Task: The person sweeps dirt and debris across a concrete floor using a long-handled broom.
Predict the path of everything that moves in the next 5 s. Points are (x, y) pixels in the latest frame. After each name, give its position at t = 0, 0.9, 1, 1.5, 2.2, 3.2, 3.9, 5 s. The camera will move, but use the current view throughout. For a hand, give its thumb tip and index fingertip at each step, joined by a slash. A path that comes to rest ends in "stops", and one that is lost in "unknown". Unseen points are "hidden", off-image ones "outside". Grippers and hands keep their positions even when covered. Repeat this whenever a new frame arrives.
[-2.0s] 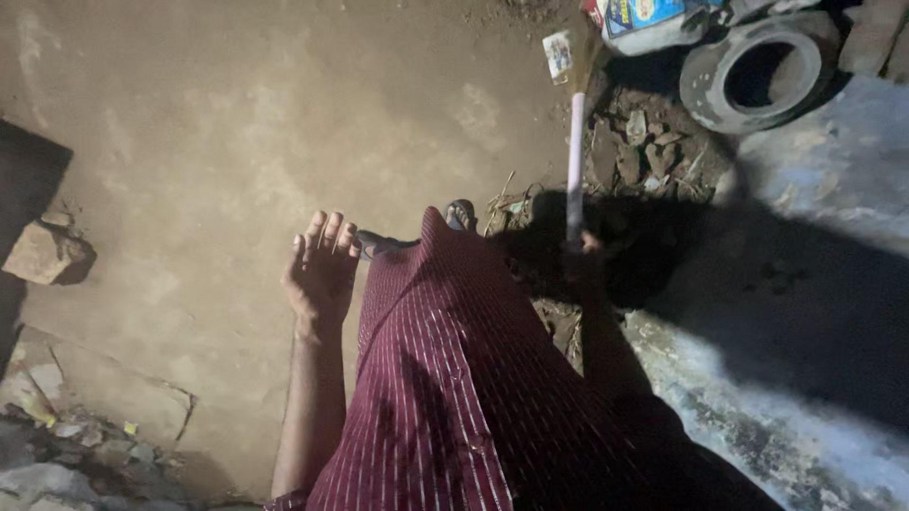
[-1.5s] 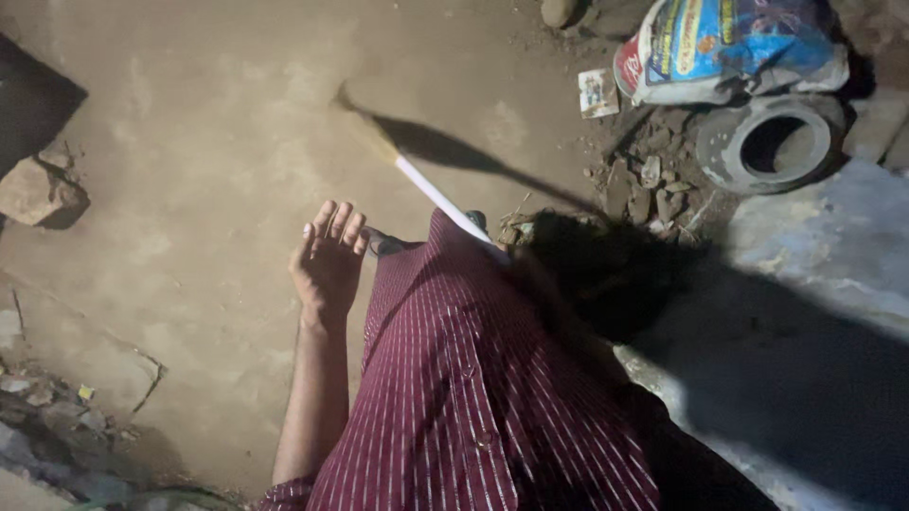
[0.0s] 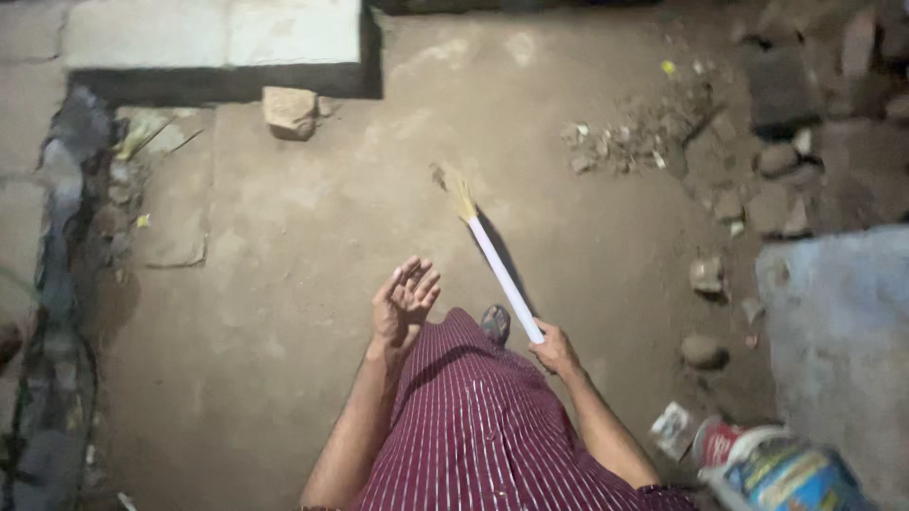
straw broom with pale lilac handle: (486, 248) (328, 278) (320, 282) (320, 289) (312, 283) (381, 201) (475, 159) (522, 220)
left hand: (397, 272)/(416, 260) (351, 296)/(359, 287) (348, 295)/(357, 286) (364, 302)/(367, 299) (393, 306)/(387, 301) (464, 271)/(462, 265) outside/(616, 494) (426, 261)/(430, 250)
right hand: (531, 345)/(530, 317) (485, 351)/(465, 318) (485, 351)/(465, 319) (475, 347)/(457, 316) (500, 350)/(498, 328) (519, 337)/(529, 326) (536, 310)/(553, 304) (572, 297)/(574, 292)

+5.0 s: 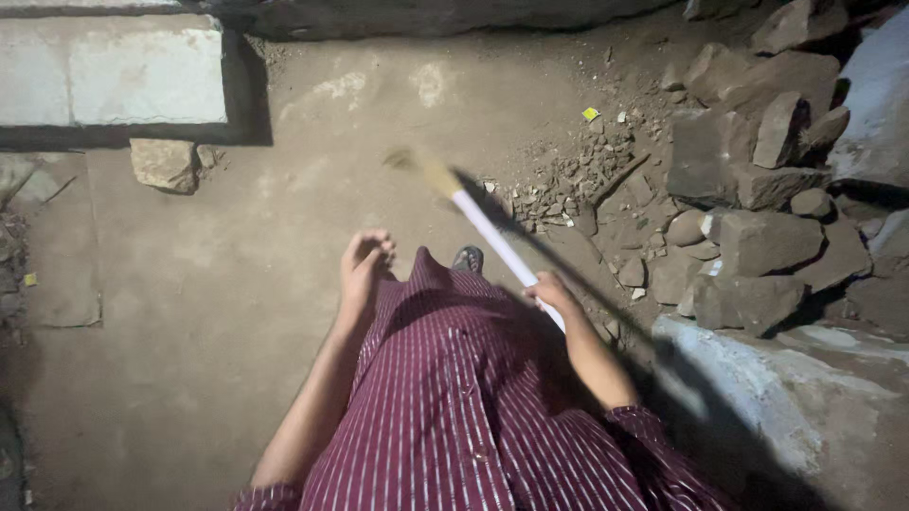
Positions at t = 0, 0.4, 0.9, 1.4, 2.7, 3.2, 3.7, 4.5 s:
straw broom with pale lilac handle: (474, 216) (594, 198) (495, 185) (561, 152) (538, 261) (531, 249) (528, 258) (515, 268)
left hand: (380, 247)/(384, 237) (384, 251)/(386, 239) (376, 250)/(378, 239) (362, 277)/(365, 269) (503, 359)/(508, 358) (491, 341)/(487, 342) (482, 349)/(480, 349) (491, 352)/(486, 349)
right hand: (521, 291)/(523, 287) (550, 267)/(557, 261) (512, 262)/(513, 249) (537, 256)/(558, 233) (534, 345)/(545, 321) (527, 332)/(543, 304) (519, 341)/(535, 315) (515, 350)/(524, 323)

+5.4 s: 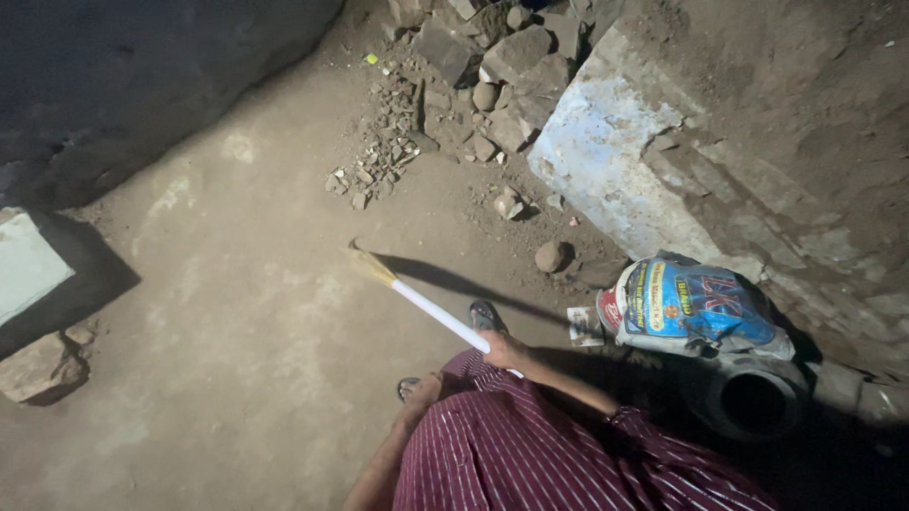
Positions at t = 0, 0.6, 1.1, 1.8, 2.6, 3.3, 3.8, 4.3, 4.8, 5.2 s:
straw broom with pale lilac handle: (420, 301) (424, 301) (386, 296) (440, 235) (336, 242) (318, 271) (272, 211) (299, 183) (293, 188) (298, 221)
left hand: (455, 376)/(453, 370) (417, 344)/(419, 345) (318, 387)/(322, 377) (341, 372)/(346, 363) (328, 372)/(332, 363) (281, 405)/(284, 394) (260, 394)/(265, 382) (206, 436)/(212, 423) (205, 429)/(209, 419) (189, 467)/(196, 451)
right hand: (484, 354)/(472, 334) (487, 351)/(474, 323) (467, 340)/(452, 318) (493, 293)/(488, 280) (424, 300)/(413, 272) (406, 291)/(408, 291) (352, 282)/(345, 271) (353, 237)/(347, 227) (357, 266)/(355, 251) (374, 266)/(372, 255)

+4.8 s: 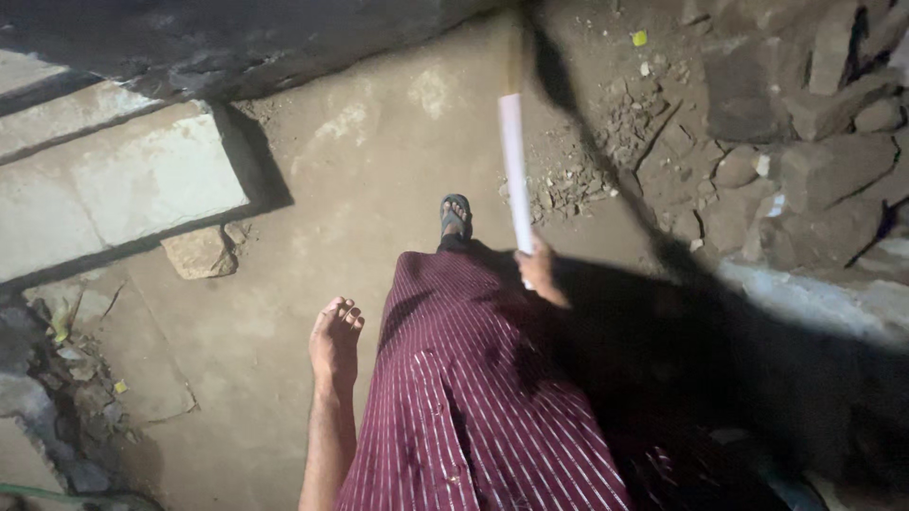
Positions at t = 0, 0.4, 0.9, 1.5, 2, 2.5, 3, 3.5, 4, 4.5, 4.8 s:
straw broom with pale lilac handle: (513, 145) (493, 174) (559, 163) (485, 216) (471, 202) (498, 232) (528, 233) (457, 304) (594, 280) (484, 323) (625, 286)
left hand: (334, 309)/(340, 301) (306, 328)/(316, 318) (358, 320)/(363, 314) (348, 306)/(359, 300) (359, 325)/(368, 320) (336, 366)/(343, 359) (345, 381)/(351, 376) (347, 372)/(354, 366) (376, 364)/(384, 359) (366, 400)/(372, 395) (376, 392)/(383, 386)
right hand: (516, 250)/(523, 235) (528, 258)/(531, 246) (554, 270)/(562, 256) (541, 286)/(538, 278) (511, 310)/(515, 292) (537, 311)/(538, 302) (539, 320)/(541, 310) (520, 360)/(515, 355) (578, 376)/(589, 364) (546, 388)/(537, 367) (611, 376)/(616, 361)

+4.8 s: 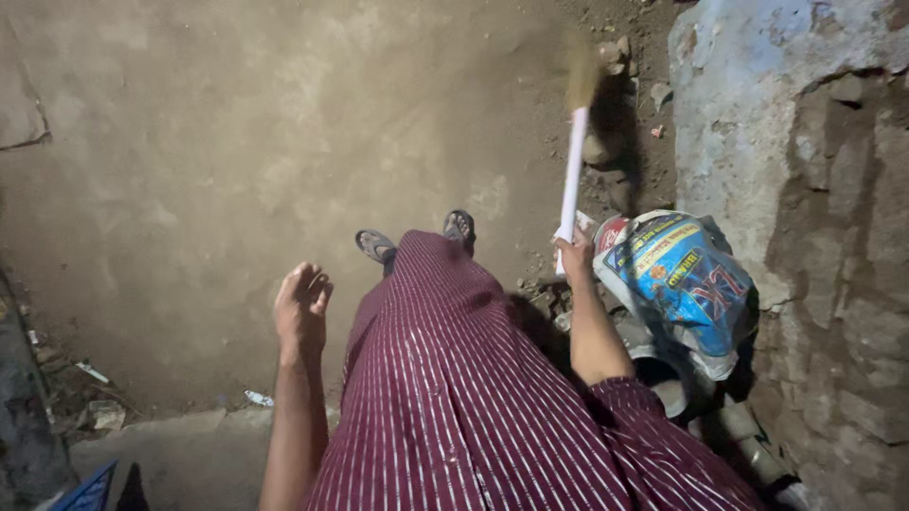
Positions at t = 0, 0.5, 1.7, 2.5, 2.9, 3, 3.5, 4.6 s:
straw broom with pale lilac handle: (577, 142) (401, 192) (345, 192) (434, 95) (293, 189) (311, 164) (452, 82) (453, 19)
left hand: (298, 276)/(307, 268) (311, 260)/(322, 254) (277, 244)/(287, 236) (223, 263)/(234, 253) (219, 276)/(228, 267) (213, 287)/(221, 276) (192, 250)/(201, 243) (178, 250)/(190, 237)
right hand: (553, 240)/(559, 224) (469, 270)/(467, 248) (443, 229)/(431, 205) (465, 217)/(471, 207) (405, 225)/(393, 207) (420, 220)/(411, 201) (469, 197)/(474, 168) (449, 159)/(452, 150)

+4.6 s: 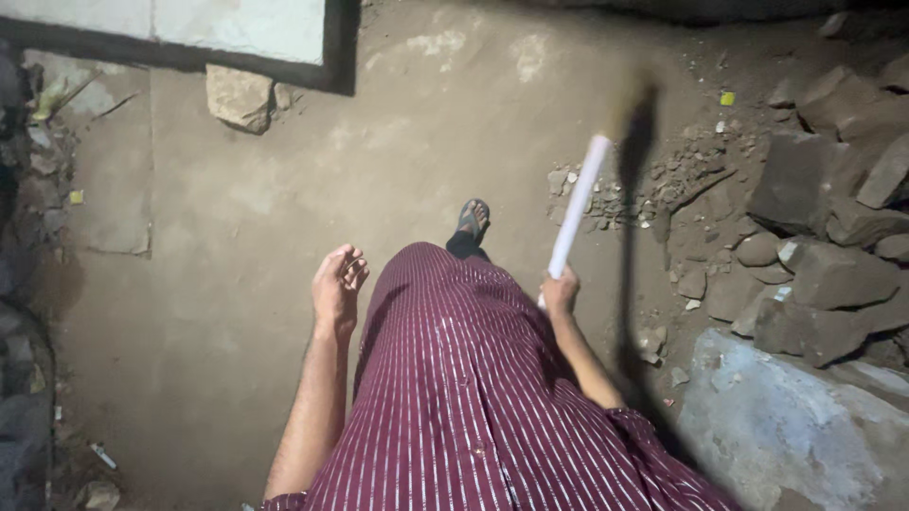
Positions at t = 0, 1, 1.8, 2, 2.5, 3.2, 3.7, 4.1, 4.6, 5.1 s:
straw broom with pale lilac handle: (587, 177) (681, 195) (618, 186) (671, 223) (500, 163) (663, 203) (452, 234) (573, 229) (535, 214) (507, 232)
left hand: (339, 256)/(348, 251) (392, 217)/(398, 214) (439, 156)/(449, 155) (425, 174)/(433, 173) (413, 200)/(421, 197) (367, 250)/(373, 245) (378, 232)/(385, 227) (390, 236)/(397, 233) (435, 246)/(442, 244) (395, 270)/(400, 267)
right hand: (548, 270)/(551, 264) (609, 245)/(614, 246) (581, 270)/(590, 259) (600, 266)/(606, 263) (523, 257)/(532, 233) (597, 280)/(605, 273) (511, 306)/(505, 283) (561, 307)/(570, 291) (534, 324)/(543, 307) (525, 308)/(526, 296)

